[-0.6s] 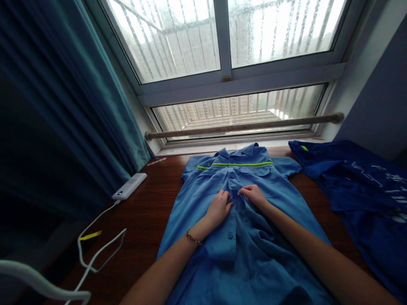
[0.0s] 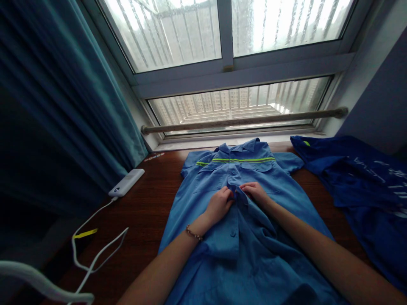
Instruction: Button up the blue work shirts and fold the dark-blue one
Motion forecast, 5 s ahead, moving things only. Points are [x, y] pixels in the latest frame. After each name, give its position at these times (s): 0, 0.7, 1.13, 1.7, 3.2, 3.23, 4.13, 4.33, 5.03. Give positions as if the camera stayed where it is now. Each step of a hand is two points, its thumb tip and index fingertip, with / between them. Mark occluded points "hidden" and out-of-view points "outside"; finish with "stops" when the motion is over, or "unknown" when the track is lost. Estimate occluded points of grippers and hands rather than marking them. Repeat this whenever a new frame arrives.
light-blue work shirt with neon stripe: [237, 202] [235, 202] [235, 203] [234, 202] [238, 191] [238, 193] [235, 199] [232, 204] [238, 213]
left hand: [233, 200]/[233, 199] [230, 195]/[231, 196] [233, 196]/[233, 195] [231, 192]/[228, 192] [234, 194]/[232, 193] [233, 193]/[232, 192] [235, 271]/[239, 252] [218, 287]/[222, 285] [189, 245]/[190, 232]

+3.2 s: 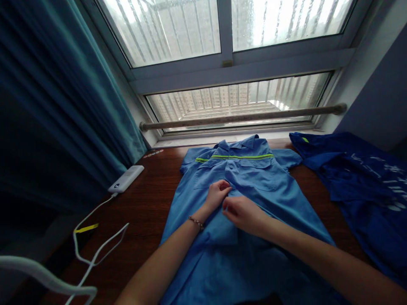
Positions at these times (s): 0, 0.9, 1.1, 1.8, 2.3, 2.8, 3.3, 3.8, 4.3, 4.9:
light-blue work shirt with neon stripe: [237, 188] [234, 194] [231, 198] [237, 207] [239, 223] [242, 231] [239, 205] [240, 203] [241, 205] [242, 208]
left hand: [232, 188]/[231, 187] [234, 262]/[237, 244] [218, 276]/[222, 274] [189, 238]/[191, 226] [167, 289]/[169, 291] [210, 266]/[212, 259] [236, 233]/[230, 227] [243, 237]/[239, 233] [247, 235]/[242, 230] [245, 232]/[241, 226]
right hand: [227, 211]/[227, 210] [239, 246]/[238, 246] [247, 278]/[236, 264] [322, 247]/[312, 226] [306, 297]/[278, 279] outside [238, 231]/[242, 229] [242, 249]/[248, 235] [251, 229]/[246, 228] [249, 235]/[247, 232]

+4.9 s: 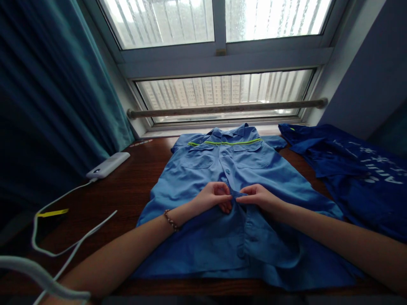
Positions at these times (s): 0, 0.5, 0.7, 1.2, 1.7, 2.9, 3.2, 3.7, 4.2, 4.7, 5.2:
left hand: [235, 198]/[230, 197] [234, 195]/[228, 195] [235, 196]/[230, 196] [237, 201]/[232, 202] [232, 195]/[226, 195] [235, 199]/[228, 192] [230, 198]/[226, 190] [235, 200]/[228, 190] [233, 199]/[231, 184] [227, 196]/[227, 185] [219, 225]/[232, 238]
right hand: [238, 201]/[237, 202] [242, 192]/[237, 198] [244, 194]/[237, 197] [233, 203]/[238, 201] [231, 206]/[237, 196] [234, 200]/[240, 204] [233, 206]/[238, 205] [234, 197]/[238, 202] [234, 205]/[242, 212] [250, 257]/[250, 246] [254, 239]/[256, 238]

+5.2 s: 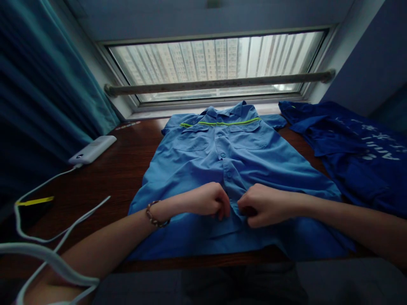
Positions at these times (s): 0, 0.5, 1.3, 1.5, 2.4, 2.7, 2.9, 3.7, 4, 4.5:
left hand: [216, 206]/[229, 218] [240, 225]/[241, 218] [233, 201]/[230, 187] [232, 199]/[229, 184] [230, 195]/[231, 190] [228, 200]/[228, 199] [228, 205]/[232, 202] [225, 195]/[228, 191] [224, 198]/[226, 195] [225, 199]/[227, 195]
right hand: [252, 217]/[253, 217] [247, 191]/[241, 190] [239, 190]/[234, 191] [238, 187]/[233, 189] [238, 191]/[230, 189] [238, 192]/[234, 193] [237, 193]/[234, 195] [234, 189]/[232, 185] [233, 188]/[233, 186] [236, 195]/[234, 191]

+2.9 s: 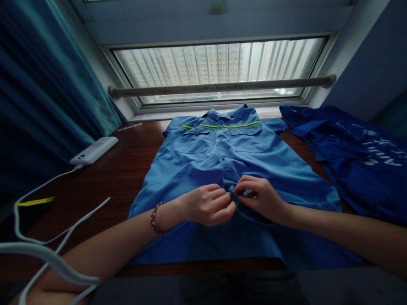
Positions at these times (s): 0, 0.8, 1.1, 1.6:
left hand: [228, 209]/[232, 206] [226, 199]/[228, 195] [225, 202]/[226, 199] [225, 203]/[227, 199]
right hand: [237, 197]/[235, 199] [235, 193]/[233, 189] [234, 192]/[234, 189] [236, 199]/[235, 194]

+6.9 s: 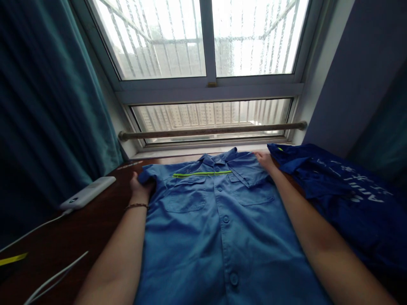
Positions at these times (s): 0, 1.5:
light-blue work shirt with neon stripe: [223, 220] [223, 210]
right hand: [253, 153]/[250, 155] [256, 145]/[257, 146]

